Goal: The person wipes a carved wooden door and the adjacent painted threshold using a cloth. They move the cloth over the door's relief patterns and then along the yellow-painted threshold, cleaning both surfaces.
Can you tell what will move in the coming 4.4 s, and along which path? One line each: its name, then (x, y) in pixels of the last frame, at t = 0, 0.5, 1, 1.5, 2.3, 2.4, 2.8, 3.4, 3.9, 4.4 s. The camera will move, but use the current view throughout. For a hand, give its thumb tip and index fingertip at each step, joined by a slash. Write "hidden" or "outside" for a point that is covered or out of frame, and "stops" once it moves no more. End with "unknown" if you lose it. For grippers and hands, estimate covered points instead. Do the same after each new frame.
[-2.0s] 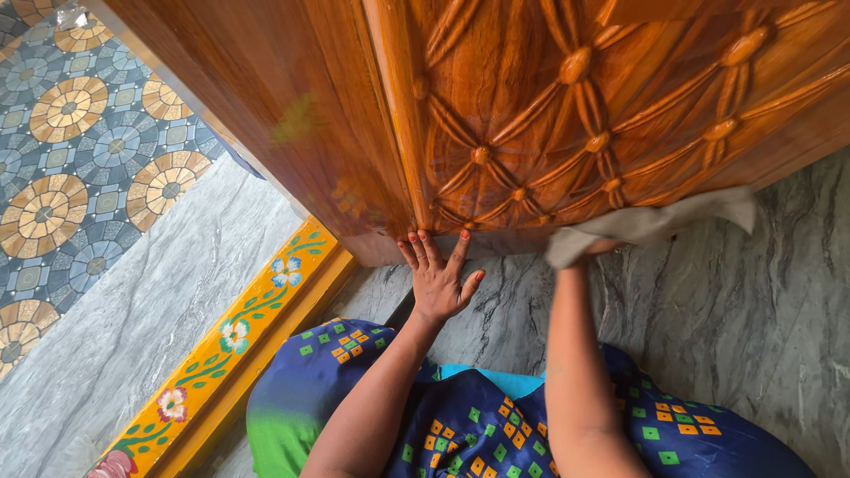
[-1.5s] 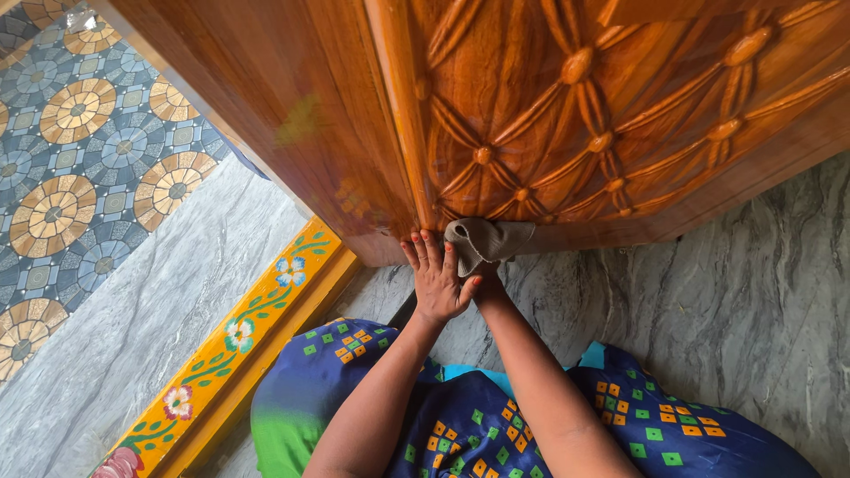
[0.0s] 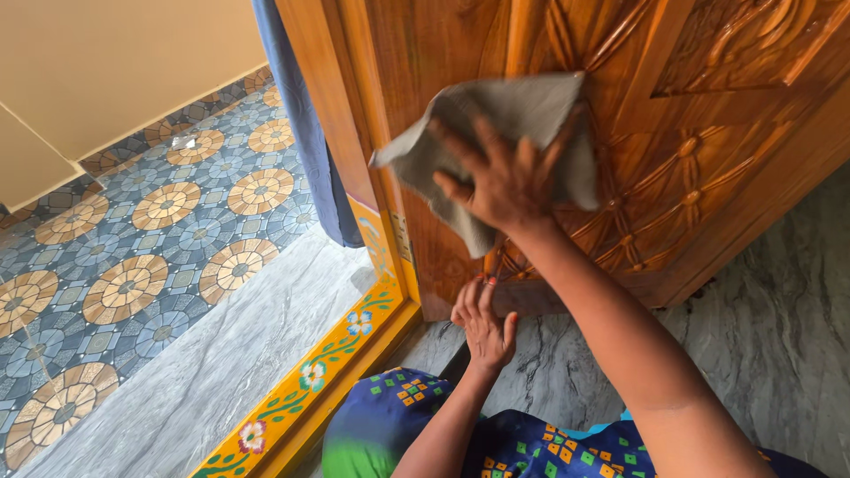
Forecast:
grey cleaning cloth: (494, 139) (447, 271) (511, 276) (519, 192) (477, 264) (469, 232) (486, 165) (496, 263) (504, 88) (492, 219)
left hand: (514, 313)/(488, 280) (474, 310)/(440, 279) (494, 303)/(459, 268) (495, 309)/(456, 271) (498, 317)/(459, 280) (491, 311)/(451, 274) (485, 317)/(444, 281) (503, 285)/(476, 248) (508, 89)/(497, 35) (483, 237)/(471, 209)
right hand: (435, 180)/(441, 128) (440, 296)/(424, 276) (471, 288)/(493, 247) (480, 204)/(522, 158) (521, 268)/(475, 252) (465, 248)/(461, 216) (429, 195)/(447, 155) (486, 279)/(499, 253) (522, 86)/(532, 20) (488, 238)/(482, 207)

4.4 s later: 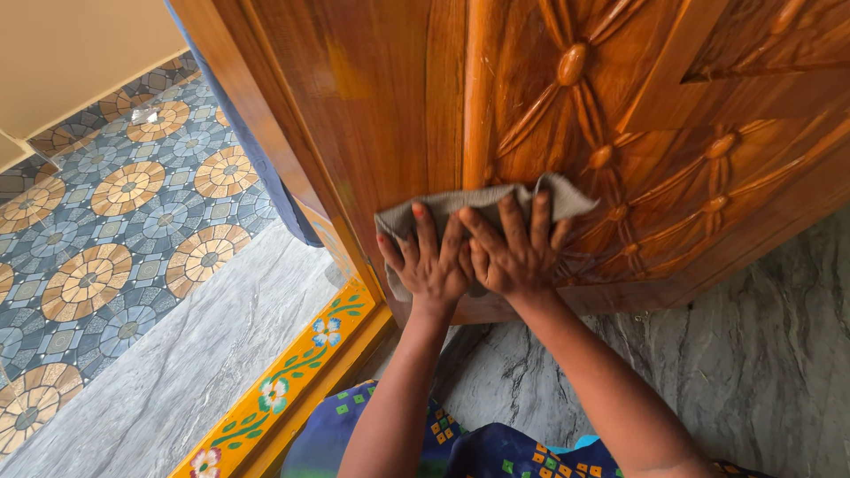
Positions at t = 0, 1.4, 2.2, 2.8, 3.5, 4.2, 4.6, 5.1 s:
grey cleaning cloth: (478, 219) (651, 229) (519, 198) (674, 165) (638, 278) (641, 194) (517, 229) (517, 299)
left hand: (468, 239)/(455, 205) (670, 255)/(710, 213) (533, 213)/(518, 153) (687, 199)/(712, 136) (687, 290)/(713, 271) (625, 206)/(646, 144) (486, 242)/(473, 216) (497, 309)/(496, 286)
right hand: (472, 241)/(465, 207) (659, 238)/(725, 214) (529, 233)/(541, 178) (708, 204)/(762, 134) (666, 271)/(703, 256) (643, 213)/(698, 154) (495, 254)/(501, 206) (503, 309)/(506, 282)

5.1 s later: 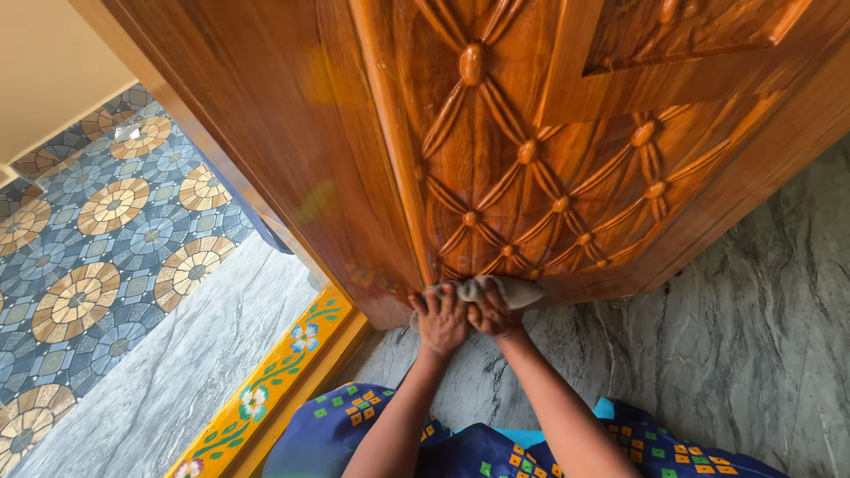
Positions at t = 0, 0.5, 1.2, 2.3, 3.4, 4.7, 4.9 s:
grey cleaning cloth: (483, 292) (583, 273) (566, 252) (454, 196) (468, 192) (526, 296) (498, 286)
left hand: (467, 304)/(464, 282) (500, 307)/(501, 284) (446, 288)/(417, 257) (444, 289)/(422, 266) (460, 312)/(408, 268) (465, 302)/(441, 260) (467, 305)/(438, 259)
right hand: (469, 302)/(472, 277) (539, 256)/(549, 240) (583, 244)/(632, 235) (416, 216)/(407, 161) (426, 205)/(439, 156) (487, 284)/(495, 264) (466, 295)/(472, 270)

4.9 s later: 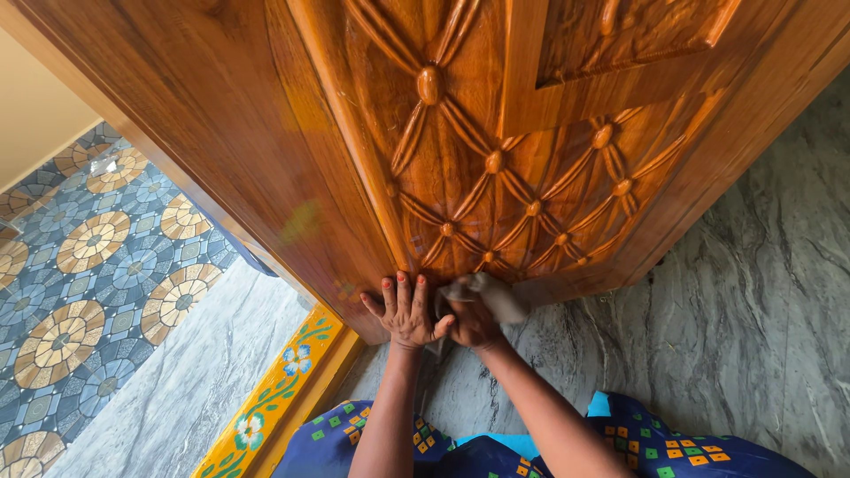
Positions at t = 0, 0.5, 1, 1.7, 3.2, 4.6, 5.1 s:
grey cleaning cloth: (483, 295) (623, 228) (458, 274) (703, 123) (393, 176) (583, 284) (613, 289)
left hand: (454, 316)/(420, 274) (451, 316)/(414, 279) (456, 329)/(409, 280) (449, 304)/(410, 272) (449, 308)/(421, 271) (432, 273)/(396, 252) (432, 288)/(397, 270)
right hand: (452, 307)/(456, 280) (553, 219)/(629, 185) (416, 279)/(419, 251) (655, 104)/(747, 57) (318, 195)/(303, 138) (565, 260)/(536, 281) (601, 267)/(563, 286)

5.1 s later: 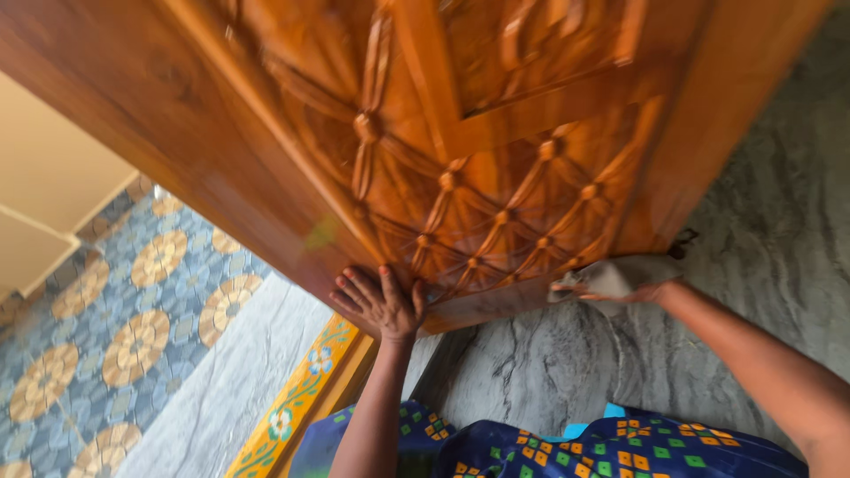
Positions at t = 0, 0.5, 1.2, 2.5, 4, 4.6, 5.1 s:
grey cleaning cloth: (614, 276) (377, 342) (578, 283) (617, 277) (515, 282) (479, 170) (563, 133)
left hand: (421, 282)/(381, 267) (446, 286)/(409, 268) (440, 301)/(399, 288) (447, 311)/(402, 304) (457, 319)/(413, 299) (445, 305)/(402, 293) (447, 297)/(405, 286)
right hand: (601, 255)/(562, 276) (416, 344)/(396, 326) (558, 285)/(592, 262) (593, 259)/(629, 246) (472, 274)/(496, 255) (430, 174)/(470, 104) (487, 118)/(539, 47)

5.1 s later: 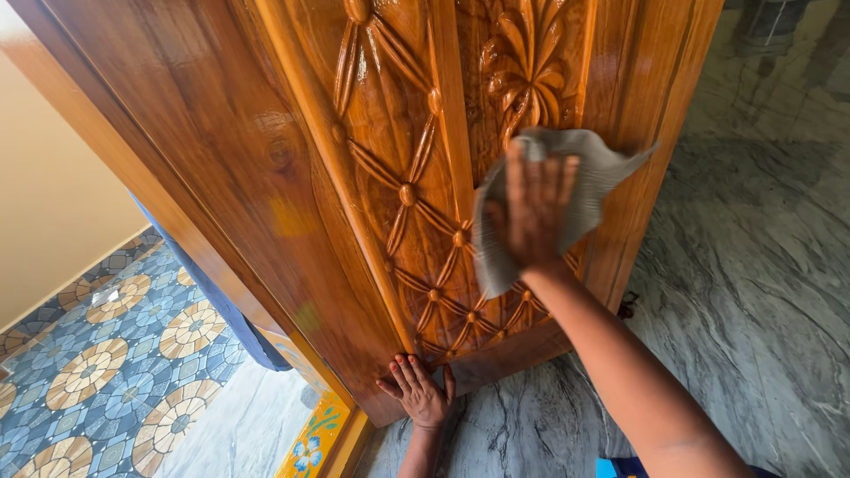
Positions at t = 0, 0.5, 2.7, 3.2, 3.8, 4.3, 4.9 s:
grey cleaning cloth: (552, 199) (496, 78) hidden hidden outside outside outside
left hand: (446, 367)/(407, 357) (446, 367)/(408, 355) outside outside outside outside outside
right hand: (492, 192)/(528, 141) (443, 59)/outside unknown

